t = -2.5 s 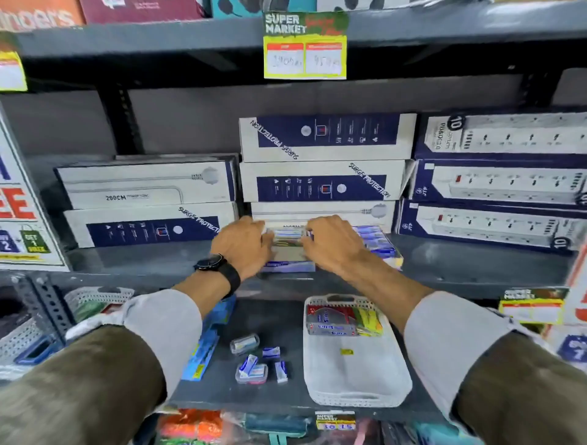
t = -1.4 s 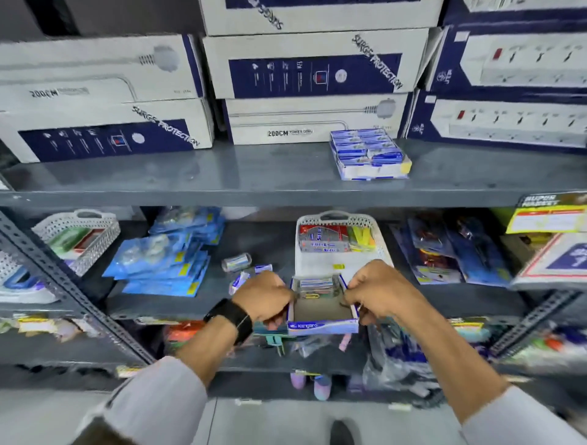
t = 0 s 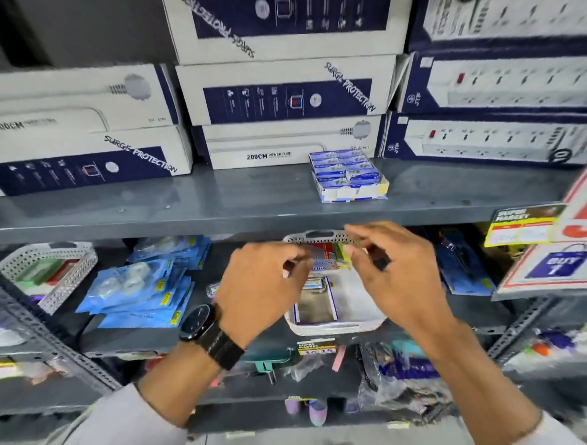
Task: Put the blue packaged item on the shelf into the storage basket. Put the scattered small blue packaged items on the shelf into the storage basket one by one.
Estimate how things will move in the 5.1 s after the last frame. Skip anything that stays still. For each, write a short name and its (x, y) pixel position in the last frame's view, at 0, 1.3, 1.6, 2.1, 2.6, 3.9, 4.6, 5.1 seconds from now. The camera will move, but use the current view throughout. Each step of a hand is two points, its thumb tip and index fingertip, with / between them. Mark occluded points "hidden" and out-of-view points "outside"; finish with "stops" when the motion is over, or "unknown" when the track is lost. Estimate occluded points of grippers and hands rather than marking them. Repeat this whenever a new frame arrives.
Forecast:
display box of blue packs: (347, 175) (356, 260) (356, 351) (355, 281) (346, 287) stops
clear plastic case with label: (230, 315) (230, 315) (230, 315) (230, 315) (230, 315) (229, 314) (250, 304) (312, 297)
left hand: (311, 251)/(312, 242) (323, 271)/(340, 263) (326, 357)/(337, 355) (342, 291)/(339, 281) (338, 297)/(335, 291) (229, 330)/(200, 313) (237, 324)/(219, 306) (238, 323)/(219, 305)
right hand: (352, 239)/(349, 220) (397, 247)/(377, 254) (386, 340)/(404, 361) (375, 279)/(376, 281) (353, 294)/(358, 293) (237, 325)/(234, 299) (256, 308)/(257, 289) (319, 307)/(317, 287)

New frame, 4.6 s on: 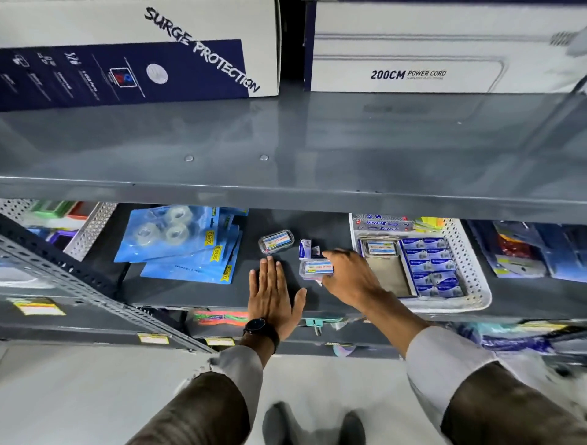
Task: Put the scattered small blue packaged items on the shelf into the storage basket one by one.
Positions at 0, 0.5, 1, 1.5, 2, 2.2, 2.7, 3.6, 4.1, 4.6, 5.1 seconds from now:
clear plastic case with label: (316, 269) (390, 267) (381, 266) stops
clear plastic case with label: (276, 241) (276, 241) (276, 241) (276, 241) (273, 243) (280, 241) (394, 266) (382, 281) stops
small blue and white pack: (305, 249) (305, 249) (305, 249) (305, 249) (305, 249) (305, 249) (305, 249) (305, 249) (308, 253) (356, 250) (447, 289)
right hand: (327, 276)/(326, 252) (403, 283)/(399, 258) (402, 277)/(395, 264) (324, 249)/(313, 240) (289, 253)/(280, 241) (298, 252)/(290, 236) (403, 282)/(400, 262) (401, 272)/(387, 256) (310, 267)/(306, 246) (348, 263)/(356, 246) (430, 290)/(449, 286)

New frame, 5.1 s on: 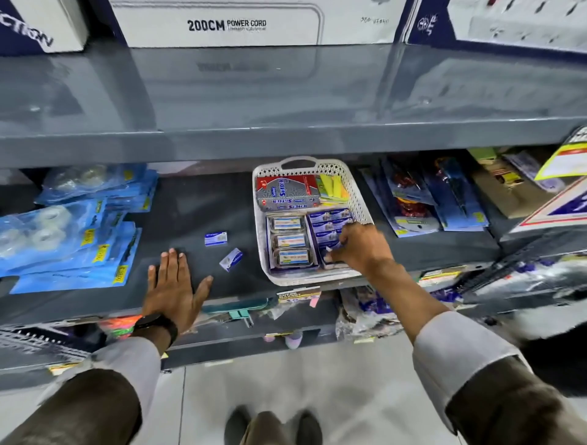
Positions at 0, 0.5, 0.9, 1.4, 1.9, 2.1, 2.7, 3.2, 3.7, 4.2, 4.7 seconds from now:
small blue and white pack: (231, 260) (231, 260) (231, 260) (231, 260) (228, 265) (224, 242) (347, 247) hidden hidden hidden hidden
small blue and white pack: (216, 239) (216, 239) (216, 239) (216, 239) (216, 239) (216, 239) (216, 239) (216, 239) (216, 239) (208, 242) (295, 221)
right hand: (329, 257)/(347, 250) (310, 249)/(337, 257) (317, 258)/(336, 254) (282, 224)/(274, 222) (238, 256)/(230, 254) (244, 246)/(233, 237) (369, 250)/(355, 243) (348, 254)/(350, 249) (286, 217)/(279, 220) (223, 245)/(220, 237) (314, 225)/(304, 218)

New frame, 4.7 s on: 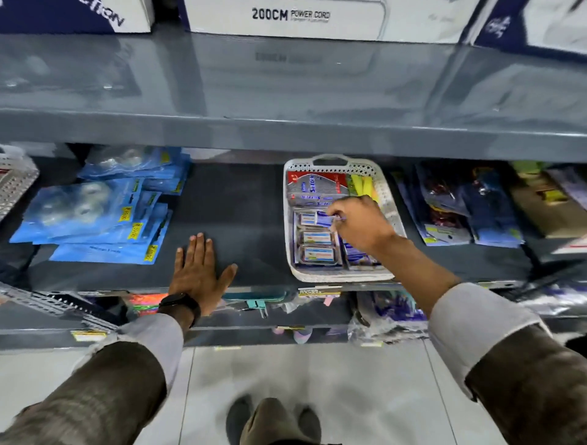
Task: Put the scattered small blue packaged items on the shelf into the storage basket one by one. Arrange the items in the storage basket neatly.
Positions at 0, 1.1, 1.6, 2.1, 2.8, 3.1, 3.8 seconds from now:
display box of blue packs: (359, 252) (359, 252) (359, 252) (359, 252) (377, 225) stops
left hand: (231, 264)/(206, 240) (230, 263)/(205, 240) (235, 257)/(215, 237) (311, 259)/(303, 242) (321, 234)/(314, 213) (336, 234)/(318, 214) (344, 237)/(324, 214)
right hand: (343, 225)/(332, 217) (366, 262)/(360, 263) (325, 258)/(322, 236) (342, 259)/(336, 249) (341, 233)/(326, 215) (346, 234)/(338, 210) (348, 232)/(352, 209)

